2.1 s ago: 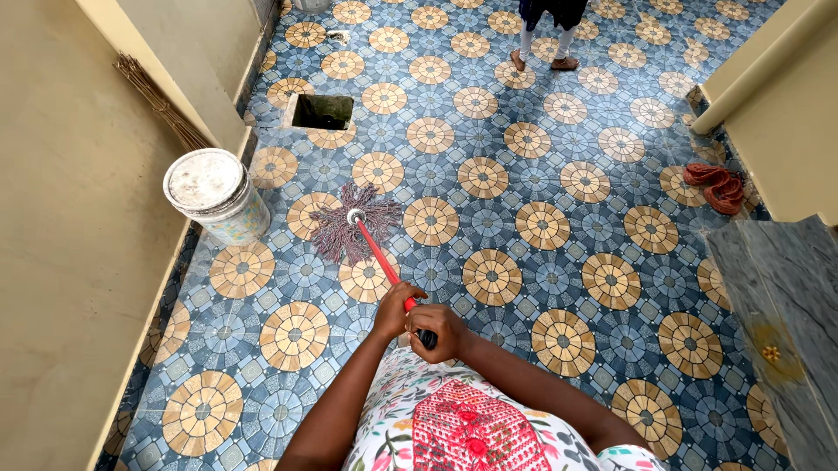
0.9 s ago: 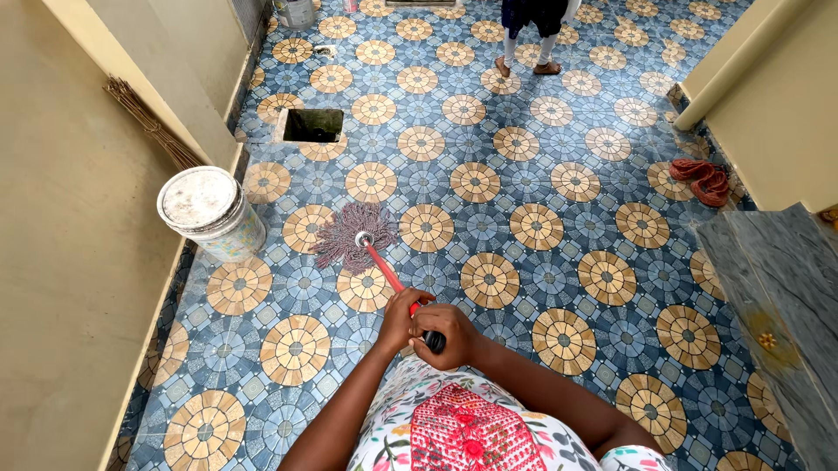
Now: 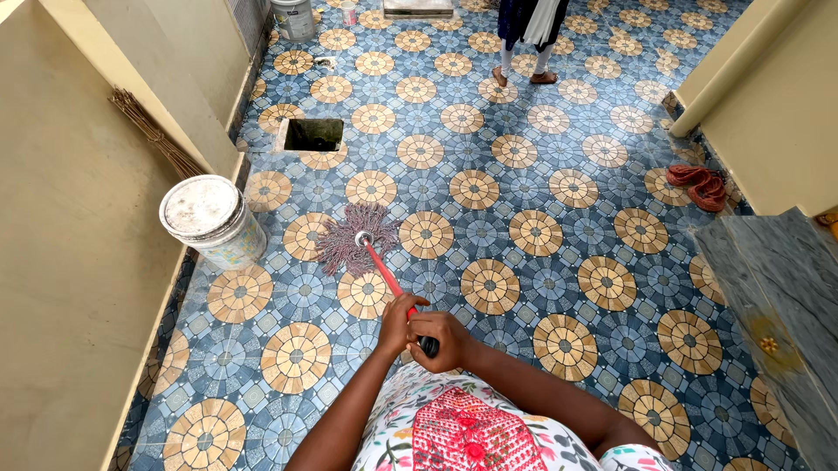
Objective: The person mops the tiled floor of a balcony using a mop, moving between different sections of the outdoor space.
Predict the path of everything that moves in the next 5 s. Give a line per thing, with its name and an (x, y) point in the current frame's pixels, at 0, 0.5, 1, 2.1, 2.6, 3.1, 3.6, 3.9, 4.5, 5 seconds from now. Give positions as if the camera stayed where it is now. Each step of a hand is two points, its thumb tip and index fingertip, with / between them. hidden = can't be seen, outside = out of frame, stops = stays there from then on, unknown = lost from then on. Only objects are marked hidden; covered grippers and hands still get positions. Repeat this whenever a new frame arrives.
string mop with red handle: (382, 268) (396, 282) (389, 271) (396, 273) (404, 282) (400, 274) (414, 284) (408, 275) (415, 285) (408, 260)
left hand: (418, 323)/(424, 304) (441, 322)/(441, 304) (427, 317)/(430, 302) (432, 322)/(431, 301) (438, 337)/(449, 312) (430, 333)/(432, 317) (446, 344)/(456, 310) (434, 332)/(433, 318) (449, 339)/(449, 323) (438, 331)/(439, 320)
right hand: (412, 348)/(418, 343) (421, 342)/(433, 342) (413, 349)/(416, 339) (415, 354)/(414, 345) (423, 342)/(427, 338) (412, 352)/(408, 348) (421, 359)/(416, 356) (416, 353)/(412, 348) (425, 369)/(423, 364) (422, 361)/(417, 358)

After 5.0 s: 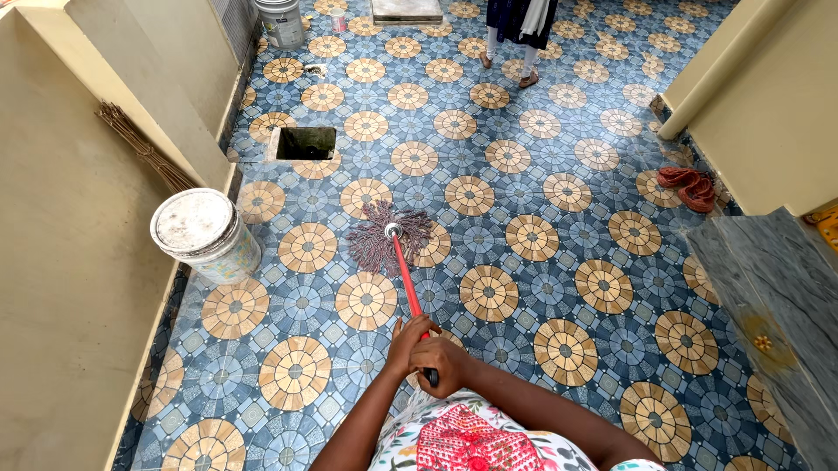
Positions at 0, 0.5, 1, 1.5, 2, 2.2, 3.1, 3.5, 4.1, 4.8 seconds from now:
string mop with red handle: (405, 272) (401, 297) (388, 276) (373, 308) (374, 279) (373, 285) (366, 282) (363, 301) (363, 286) (366, 317)
left hand: (437, 343)/(437, 332) (450, 351)/(450, 333) (418, 357)/(418, 338) (422, 376)/(429, 352) (410, 351)/(412, 337) (410, 353)/(414, 335) (406, 352)/(407, 337) (406, 367)/(407, 351) (398, 347)/(393, 343) (417, 383)/(416, 368)
right hand: (423, 375)/(418, 372) (425, 378)/(422, 375) (396, 387)/(391, 381) (389, 402)/(382, 388) (384, 386)/(382, 366) (379, 383)/(385, 363) (390, 387)/(388, 382) (381, 405)/(388, 402) (385, 390)/(382, 383) (382, 430)/(397, 422)

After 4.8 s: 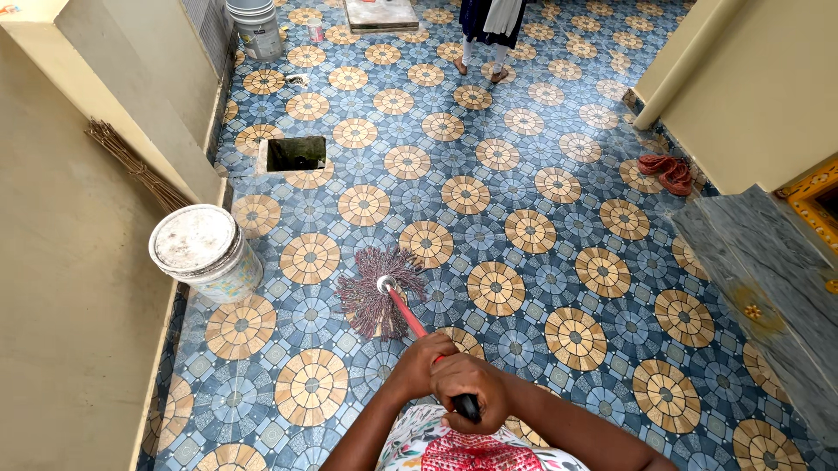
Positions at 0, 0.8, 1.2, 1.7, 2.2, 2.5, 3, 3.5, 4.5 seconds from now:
string mop with red handle: (406, 313) (393, 300) (391, 293) (379, 283) (387, 304) (375, 284) (396, 315) (389, 297) (449, 374)
left hand: (458, 374)/(454, 359) (445, 355)/(445, 342) (443, 343)/(440, 331) (422, 346)/(422, 335) (448, 366)/(447, 337) (421, 339)/(421, 315) (458, 381)/(453, 370) (447, 369)/(436, 363) (495, 462)/(500, 444)
right hand: (445, 417)/(458, 408) (436, 424)/(438, 399) (423, 395)/(437, 385) (406, 405)/(414, 386) (423, 401)/(436, 387) (409, 373)/(418, 366) (436, 427)/(438, 402) (424, 409)/(432, 405) outside

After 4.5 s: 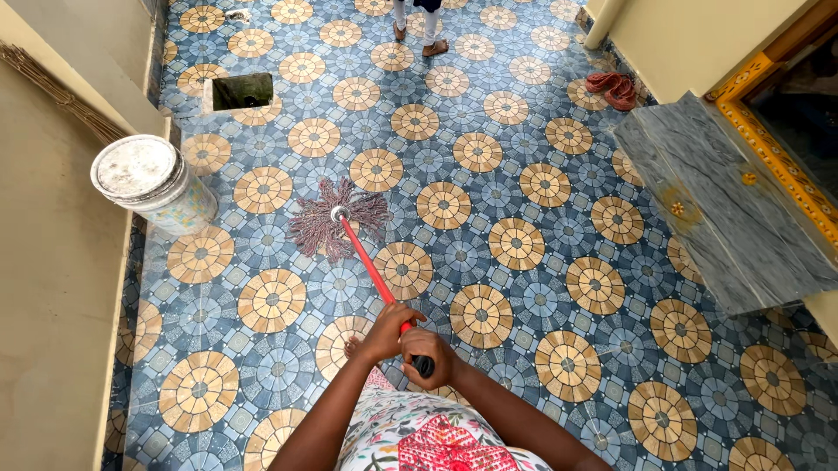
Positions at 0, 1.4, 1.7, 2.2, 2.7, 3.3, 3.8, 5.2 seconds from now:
string mop with red handle: (365, 259) (409, 415) outside outside outside outside outside outside
left hand: (416, 336)/(422, 321) outside outside outside outside outside outside outside
right hand: (405, 367)/(414, 363) outside outside outside outside outside outside outside

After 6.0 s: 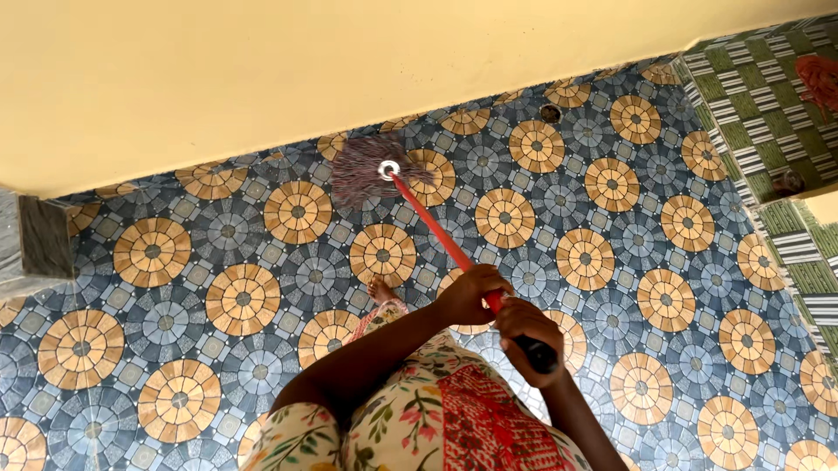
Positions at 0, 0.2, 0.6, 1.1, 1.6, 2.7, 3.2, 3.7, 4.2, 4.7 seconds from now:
string mop with red handle: (432, 224) (462, 204) (473, 171) (332, 149) (221, 156) (185, 319) (105, 402) (35, 465) outside outside
left hand: (503, 310)/(508, 294) (511, 270)/(514, 257) (508, 217)/(512, 204) (399, 187)/(392, 172) (275, 169)/(269, 164) (228, 265)/(220, 269) (159, 327)/(148, 326) (144, 361)/(107, 385) (62, 346)/(45, 360) outside
right hand: (503, 342)/(507, 342) (530, 315)/(538, 313) (556, 260)/(570, 244) (450, 204)/(455, 180) (323, 163)/(322, 146) (270, 182)/(258, 180) (175, 264)/(168, 252) (131, 341)/(123, 328) (35, 332)/(21, 322) outside

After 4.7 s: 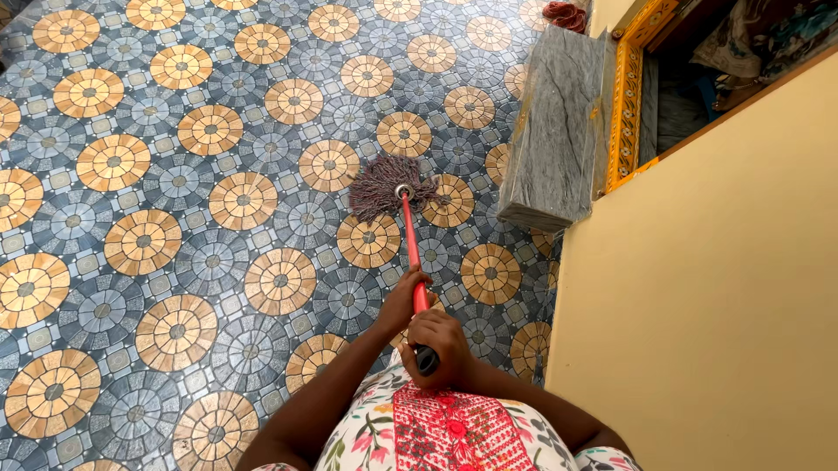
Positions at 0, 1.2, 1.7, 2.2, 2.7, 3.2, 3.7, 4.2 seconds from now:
string mop with red handle: (411, 239) (432, 202) (419, 207) (433, 194) (428, 209) (457, 216) (457, 216) (397, 189)
left hand: (433, 297)/(427, 284) (415, 258)/(427, 249) (408, 272)/(418, 264) (415, 255)/(426, 244) (423, 280)/(434, 267) (448, 289)/(448, 281) (440, 292)/(446, 284) (397, 260)/(397, 254)
right hand: (405, 348)/(416, 347) (362, 261)/(372, 258) (356, 266)/(365, 271) (361, 270)/(378, 262) (376, 285)/(390, 282) (412, 319)/(423, 302) (414, 324)/(426, 316) (356, 287)/(369, 280)

